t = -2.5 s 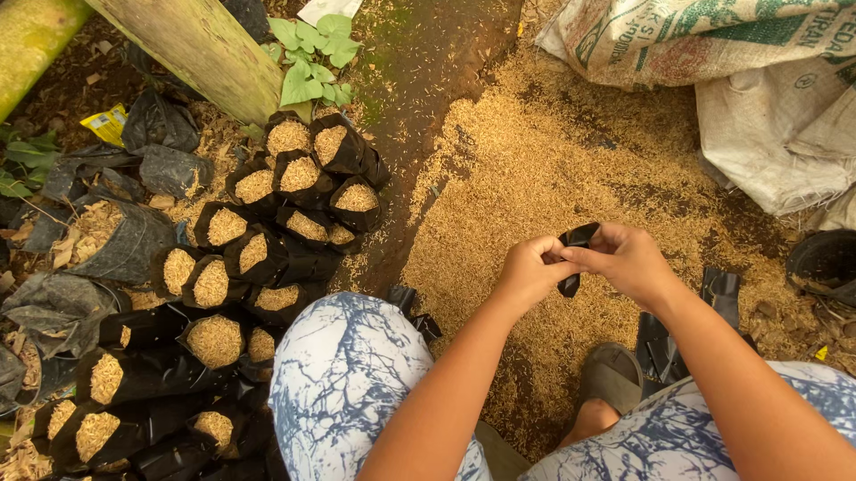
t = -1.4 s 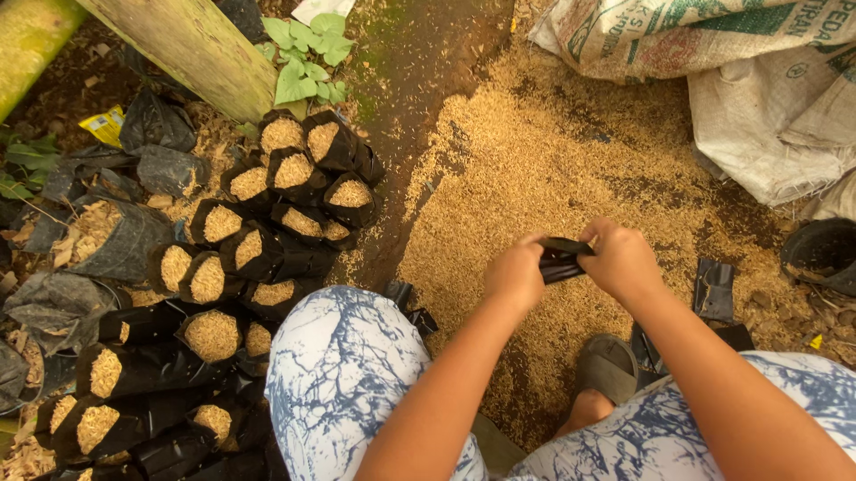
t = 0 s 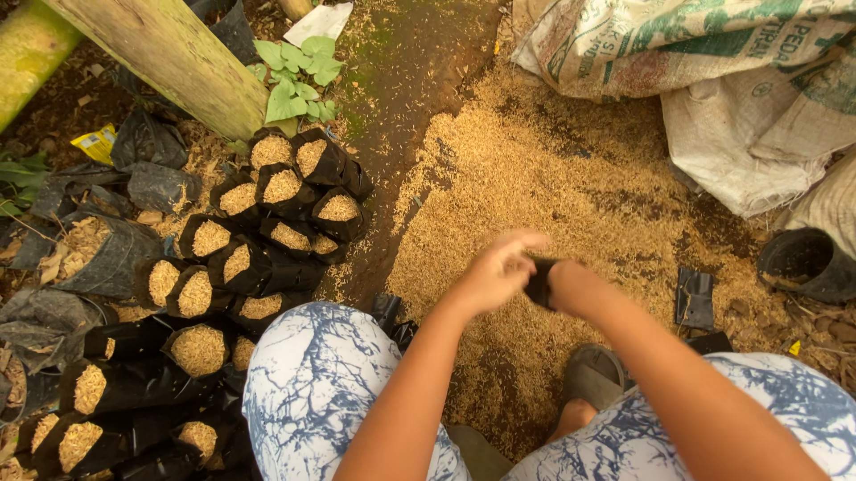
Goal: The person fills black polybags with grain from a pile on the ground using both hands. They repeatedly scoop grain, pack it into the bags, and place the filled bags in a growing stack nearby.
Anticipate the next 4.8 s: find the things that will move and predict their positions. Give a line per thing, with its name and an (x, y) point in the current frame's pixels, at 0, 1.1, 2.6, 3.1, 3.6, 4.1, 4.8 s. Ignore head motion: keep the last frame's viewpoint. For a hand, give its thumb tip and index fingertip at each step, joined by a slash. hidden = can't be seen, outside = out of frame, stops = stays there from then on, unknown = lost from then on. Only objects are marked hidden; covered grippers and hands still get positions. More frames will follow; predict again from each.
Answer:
black plastic polybag: (542, 282) (525, 283) (490, 277) (476, 268) (474, 256) (506, 264) (500, 261)
left hand: (525, 276)/(546, 247) (481, 253)/(506, 267) (465, 265)/(492, 260) (450, 257)/(473, 252) (445, 258)/(466, 243) (467, 270)/(492, 261) (476, 263)/(500, 254)
right hand: (550, 298)/(549, 298) (544, 300)/(537, 287) (560, 257)/(560, 231) (493, 266)/(479, 216) (507, 241)/(498, 228) (498, 261)/(491, 232) (520, 252)/(516, 239)

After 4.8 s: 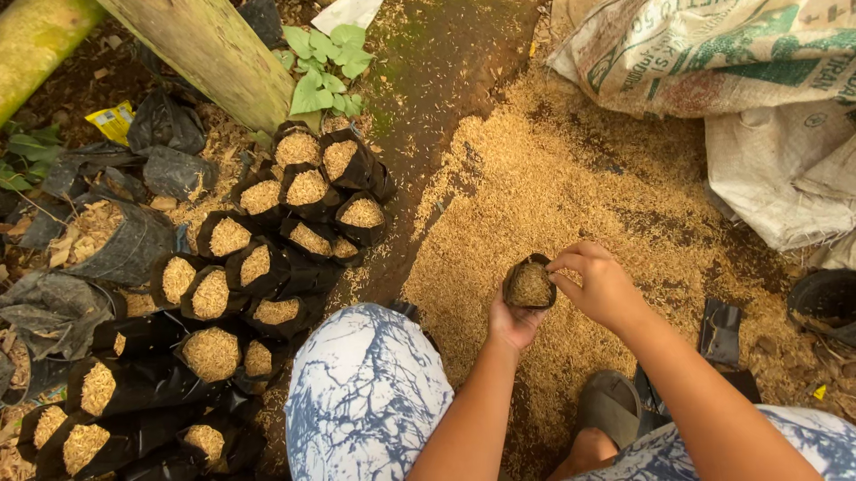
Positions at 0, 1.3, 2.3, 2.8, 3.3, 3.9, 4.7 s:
black plastic polybag: (530, 285) (495, 268) (532, 296) (530, 303) (529, 309) (549, 308) (548, 294)
left hand: (502, 282)/(527, 274) (467, 268)/(493, 259) (498, 283)/(529, 274) (495, 288)/(525, 280) (492, 286)/(531, 291) (508, 281)/(540, 296) (500, 273)/(545, 276)
right hand: (556, 281)/(552, 267) (524, 320)/(509, 280) (549, 309)/(539, 281) (552, 313)/(544, 299) (549, 309)/(537, 300) (558, 285)/(553, 273) (576, 271)/(571, 258)

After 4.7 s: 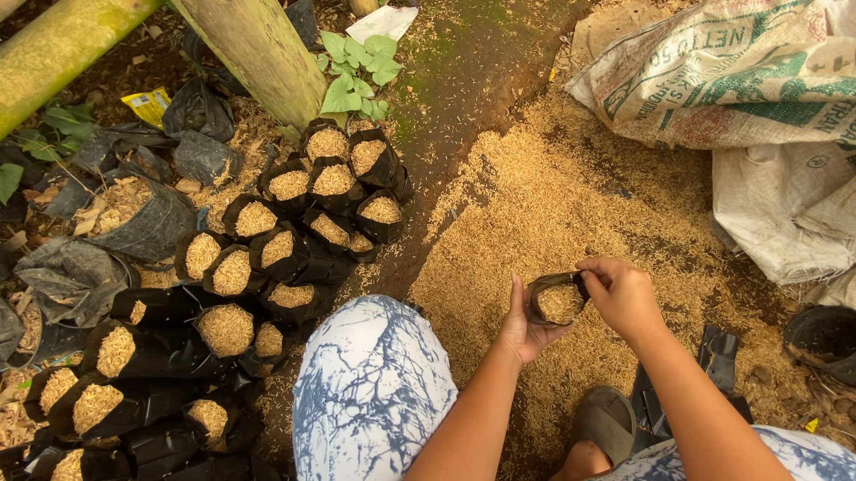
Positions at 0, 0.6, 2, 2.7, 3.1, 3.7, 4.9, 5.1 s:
black plastic polybag: (556, 299) (551, 294) (559, 279) (549, 287) (553, 295) (564, 296) (562, 291) (566, 297)
left hand: (512, 275)/(553, 284) (516, 274)/(554, 284) (526, 285)/(551, 282) (494, 278)/(533, 288) (500, 272)/(550, 278) (531, 267)/(575, 283) (527, 271)/(545, 284) (532, 269)/(561, 288)
right hand: (586, 278)/(582, 265) (576, 299)/(555, 295) (550, 294)/(554, 291) (563, 318)/(560, 309) (585, 296)/(568, 293) (591, 273)/(586, 261) (597, 304)/(576, 296) (601, 303)/(580, 285)

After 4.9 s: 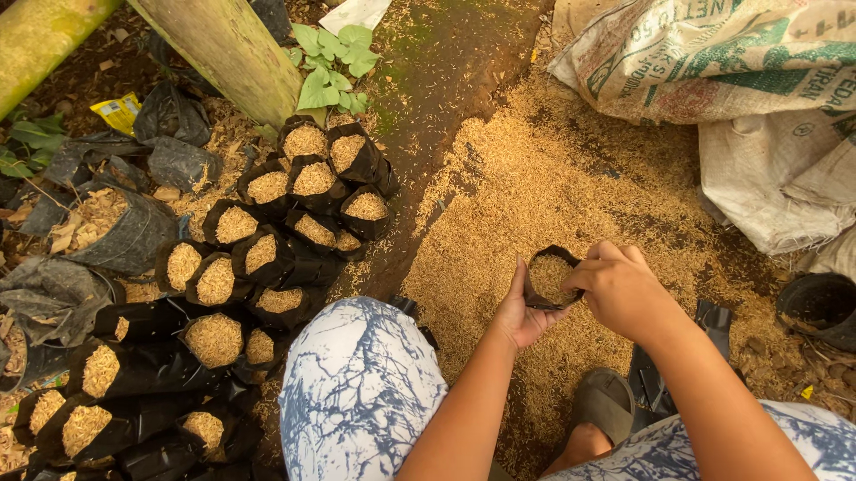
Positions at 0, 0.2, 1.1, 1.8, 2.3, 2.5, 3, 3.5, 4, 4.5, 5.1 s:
black plastic polybag: (552, 278) (557, 284) (526, 254) (533, 261) (549, 281) (552, 285) (558, 288) (560, 289) (582, 307) (542, 275) (541, 278)
left hand: (516, 259)/(536, 271) (521, 257)/(552, 274) (484, 236)/(521, 245) (493, 245)/(521, 261) (513, 266)/(543, 279) (516, 268)/(542, 279) (522, 267)/(541, 285) (523, 267)/(553, 287) (549, 274)/(574, 290) (485, 268)/(540, 256) (490, 261)/(523, 268)
right hand: (588, 289)/(567, 282) (592, 288)/(570, 271) (522, 340)/(559, 279) (563, 244)/(566, 232) (562, 290)/(556, 268) (569, 293)/(565, 275) (579, 290)/(572, 281) (606, 294)/(576, 281) (591, 281)/(572, 253) (574, 283)/(563, 268) (586, 304)/(544, 274)

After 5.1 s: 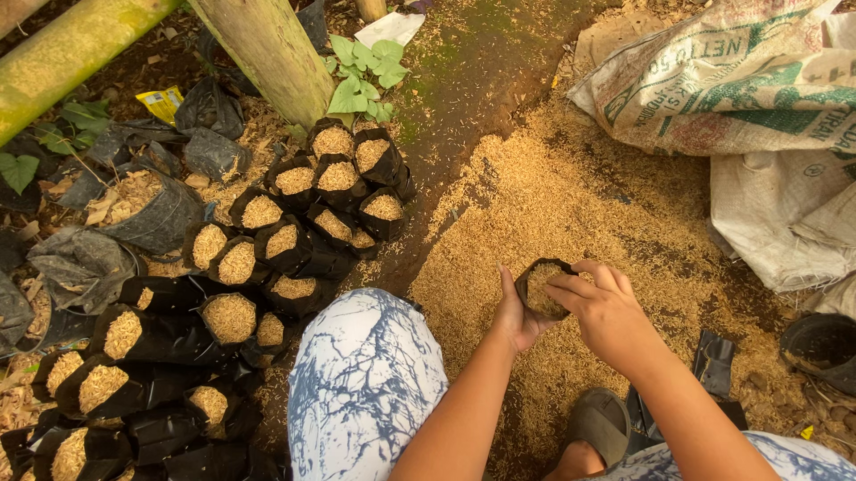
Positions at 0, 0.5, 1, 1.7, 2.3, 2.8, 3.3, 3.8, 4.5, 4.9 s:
black plastic polybag: (546, 289) (561, 295) (556, 287) (558, 295) (523, 275) (476, 246) (248, 309) outside outside outside
left hand: (497, 267)/(529, 279) (522, 265)/(559, 276) (522, 262)/(554, 279) (521, 266)/(557, 281) (476, 255)/(483, 255) (446, 237)/(442, 230) (240, 292)/(260, 306) outside outside outside
right hand: (587, 313)/(548, 281) (594, 308)/(566, 286) (598, 312)/(561, 294) (590, 284)/(567, 272) (553, 267)/(548, 244) (492, 215)/(482, 188) (241, 289)/(205, 269) outside outside outside

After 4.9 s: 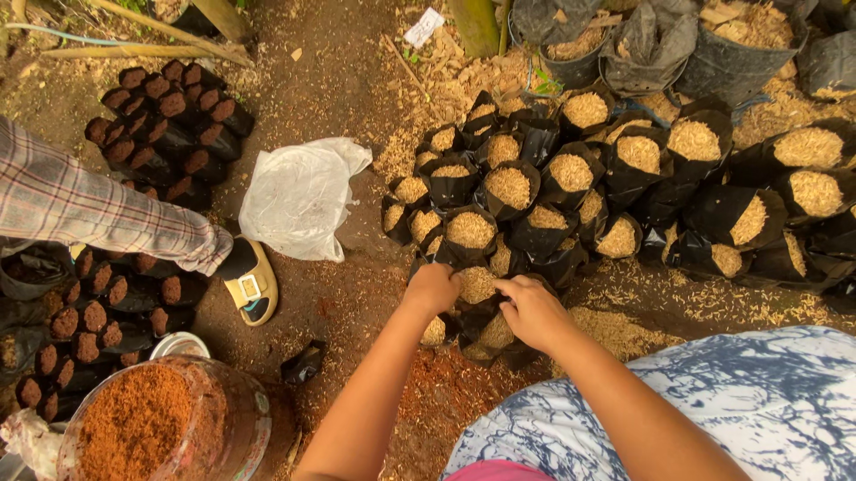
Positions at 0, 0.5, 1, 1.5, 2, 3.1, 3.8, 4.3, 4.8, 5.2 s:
black plastic polybag: (475, 289) (485, 282) (551, 305) hidden hidden hidden hidden hidden hidden hidden
black plastic polybag: (782, 414) (782, 414) (782, 414) (782, 414) (782, 414) outside outside outside outside outside
left hand: (459, 271)/(451, 279) (469, 262)/(458, 278) (565, 271)/(524, 236) outside outside outside outside outside outside outside
right hand: (503, 304)/(495, 281) (515, 305)/(503, 288) (641, 270)/(638, 238) outside outside outside outside outside outside outside

